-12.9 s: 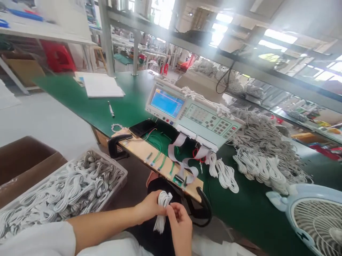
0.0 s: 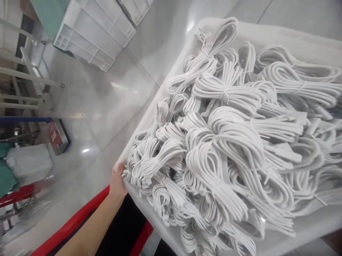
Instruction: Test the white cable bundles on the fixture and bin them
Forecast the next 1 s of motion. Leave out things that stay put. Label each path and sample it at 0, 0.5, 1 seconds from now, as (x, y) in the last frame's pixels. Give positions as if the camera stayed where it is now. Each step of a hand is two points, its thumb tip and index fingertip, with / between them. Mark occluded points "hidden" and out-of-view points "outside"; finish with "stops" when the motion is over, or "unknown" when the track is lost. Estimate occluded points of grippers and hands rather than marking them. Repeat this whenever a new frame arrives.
white plastic crate of cable bundles: (230, 142) (231, 152) hidden
left hand: (121, 164)/(122, 159) (131, 149)/(128, 148) outside

